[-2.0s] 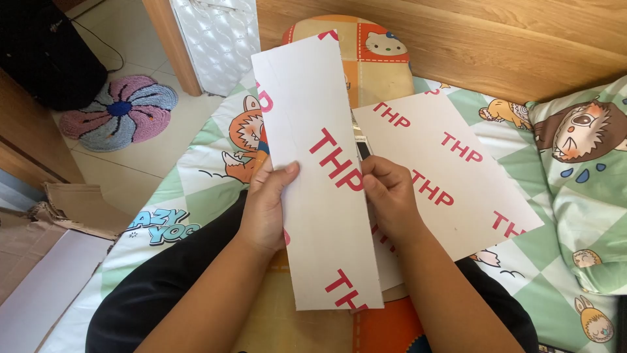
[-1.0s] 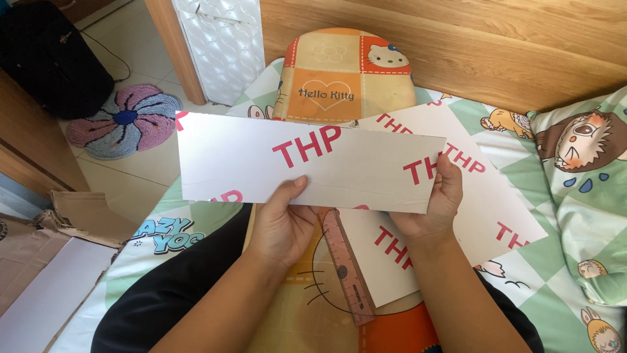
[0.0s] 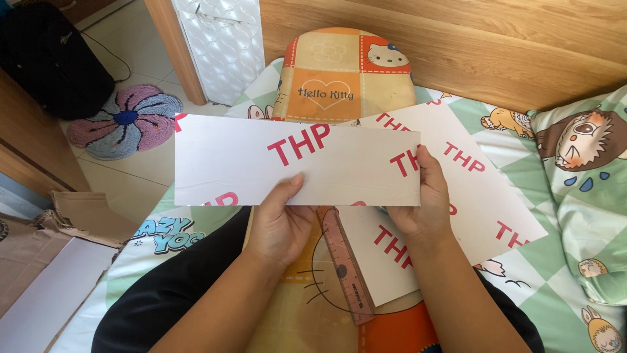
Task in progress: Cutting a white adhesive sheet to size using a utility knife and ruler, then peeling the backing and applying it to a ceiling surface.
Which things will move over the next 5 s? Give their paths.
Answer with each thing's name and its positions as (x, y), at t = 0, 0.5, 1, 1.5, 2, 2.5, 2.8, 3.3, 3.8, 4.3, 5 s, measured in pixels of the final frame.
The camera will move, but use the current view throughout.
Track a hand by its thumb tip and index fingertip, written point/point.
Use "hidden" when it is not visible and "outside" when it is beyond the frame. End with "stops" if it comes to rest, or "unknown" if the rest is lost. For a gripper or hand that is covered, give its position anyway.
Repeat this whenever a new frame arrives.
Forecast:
white adhesive strip with THP-printed backing: (298, 165) (273, 117) (286, 109) (308, 112) (288, 122) (286, 128) (292, 131) (269, 115) (334, 116) (344, 105) (380, 110)
left hand: (295, 172)/(300, 149) (248, 154)/(286, 132) (258, 150)/(304, 137) (268, 146)/(323, 140) (279, 171)/(311, 151) (275, 173)/(303, 144) (291, 181)/(299, 140) (294, 163)/(249, 134) (336, 195)/(302, 144) (321, 185)/(286, 137) (293, 172)/(304, 149)
right hand: (422, 148)/(403, 135) (340, 197)/(355, 197) (310, 208)/(317, 175) (294, 235)/(313, 185) (297, 263)/(300, 195) (300, 255)/(304, 195) (308, 263)/(313, 192) (345, 200)/(338, 193) (366, 177)/(369, 160) (367, 174)/(373, 159) (402, 158)/(402, 147)

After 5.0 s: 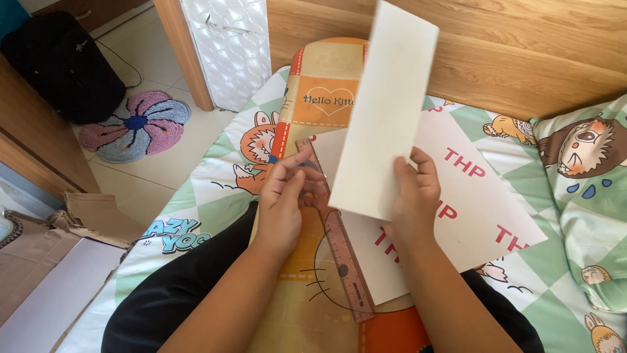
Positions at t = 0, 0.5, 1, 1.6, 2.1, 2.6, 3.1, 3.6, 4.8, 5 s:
white adhesive strip with THP-printed backing: (382, 116) (342, 107) (343, 122) (349, 129) (346, 131) (363, 112) (347, 116) (338, 119) (304, 131) (299, 130)
left hand: (298, 174)/(309, 153) (315, 178)/(313, 151) (316, 179)/(314, 152) (312, 76)/(338, 121) (309, 146)/(351, 145) (323, 182)/(339, 159) (336, 162)/(325, 145) (339, 164)/(340, 160) (284, 161)/(332, 150) (290, 164)/(310, 148)
right hand: (403, 162)/(403, 152) (366, 171)/(368, 158) (367, 179)/(366, 168) (377, 183)/(373, 174) (377, 179)/(373, 168) (383, 165)/(383, 151) (374, 169)/(372, 155) (372, 169)/(368, 156) (295, 252)/(300, 202) (303, 240)/(304, 203)

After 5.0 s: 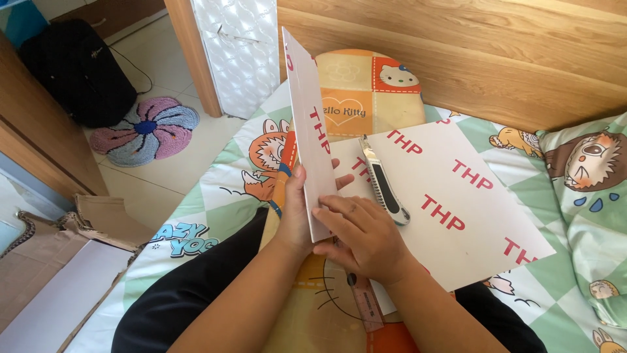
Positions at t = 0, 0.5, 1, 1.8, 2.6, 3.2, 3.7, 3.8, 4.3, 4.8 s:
white adhesive strip with THP-printed backing: (311, 139) (312, 140) (311, 142) (320, 137) (319, 136) (348, 123) (359, 117) (352, 119) (346, 123) (345, 125)
left hand: (300, 172)/(319, 157) (300, 176)/(317, 159) (302, 176)/(315, 160) (311, 162)/(320, 146) (309, 167)/(331, 163) (338, 175)/(348, 157) (337, 183)/(351, 162) stops
right hand: (312, 248)/(314, 211) (317, 242)/(315, 211) (322, 237)/(319, 212) (341, 224)/(328, 205) (334, 214)/(336, 209) (340, 195)/(342, 188) (337, 202)/(347, 189) (338, 202)/(348, 189) (337, 203)/(347, 189) (350, 194)/(349, 189)

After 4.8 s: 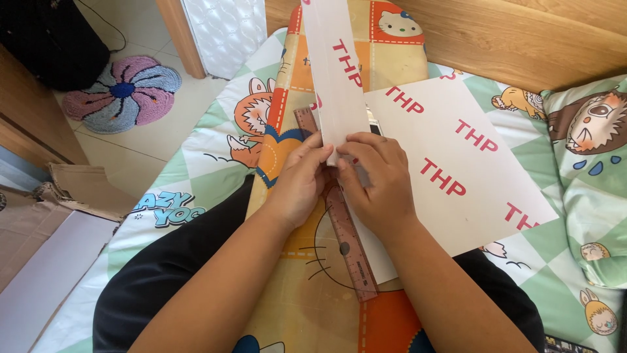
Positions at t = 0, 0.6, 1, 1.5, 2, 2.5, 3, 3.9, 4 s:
white adhesive strip with THP-printed backing: (337, 76) (338, 76) (336, 77) (338, 79) (346, 81) (350, 80) (346, 84) stops
left hand: (331, 148)/(347, 126) (330, 145)/(348, 123) (329, 144)/(346, 123) (328, 146)/(345, 124) (335, 147)/(352, 125) (337, 149)/(355, 127) (336, 151)/(354, 131) (340, 155)/(354, 127) (336, 163)/(350, 132)
right hand: (343, 158)/(341, 152) (336, 165)/(340, 154) (334, 166)/(339, 153) (332, 166)/(340, 154) (330, 166)/(338, 154) (341, 162)/(341, 155) (345, 156)/(340, 155) (350, 156)/(342, 155) (347, 161)/(341, 155)

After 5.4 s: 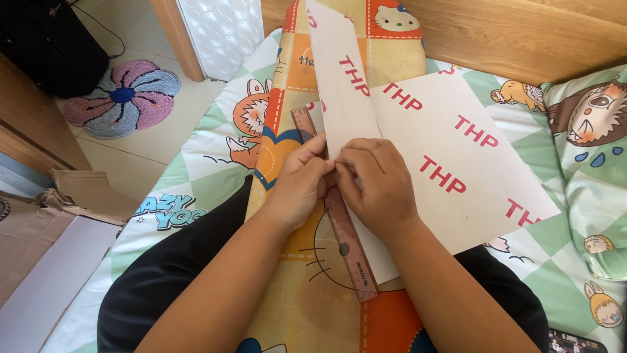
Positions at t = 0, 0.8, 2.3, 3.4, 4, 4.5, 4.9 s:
white adhesive strip with THP-printed backing: (344, 86) (348, 75) (352, 75) (339, 77) (335, 81) (326, 80) (334, 80)
left hand: (335, 167)/(351, 125) (329, 143)/(342, 120) (332, 142)/(343, 118) (324, 145)/(330, 128) (325, 141)/(334, 111) (320, 136)/(329, 108) (320, 138)/(334, 112)
right hand: (341, 160)/(340, 162) (339, 161)/(341, 163) (343, 161)/(342, 169) (353, 162)/(348, 164) (372, 154)/(367, 157) (346, 162)/(340, 159) (360, 152)/(353, 151)

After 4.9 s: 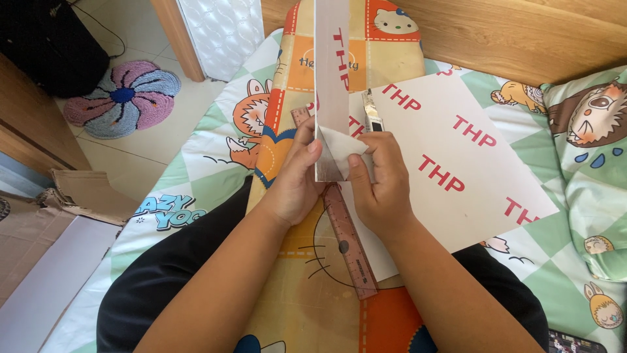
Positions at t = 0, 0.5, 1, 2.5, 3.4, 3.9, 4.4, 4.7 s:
white adhesive strip with THP-printed backing: (333, 80) (344, 96) (354, 121) (257, 90) (239, 106) (234, 118) (240, 136) (240, 138)
left hand: (318, 138)/(333, 112) (304, 130)/(355, 131) (298, 129)/(364, 140) (289, 198)/(325, 120) (302, 157)/(295, 109) (224, 146)/(281, 104) (192, 134)/(250, 89) (198, 141)/(249, 96)
right hand: (359, 152)/(352, 151) (372, 146)/(366, 150) (395, 142)/(384, 147) (402, 124)/(397, 129) (381, 135)/(374, 142) (391, 133)/(382, 138) (457, 125)/(450, 125) (504, 151)/(503, 149)

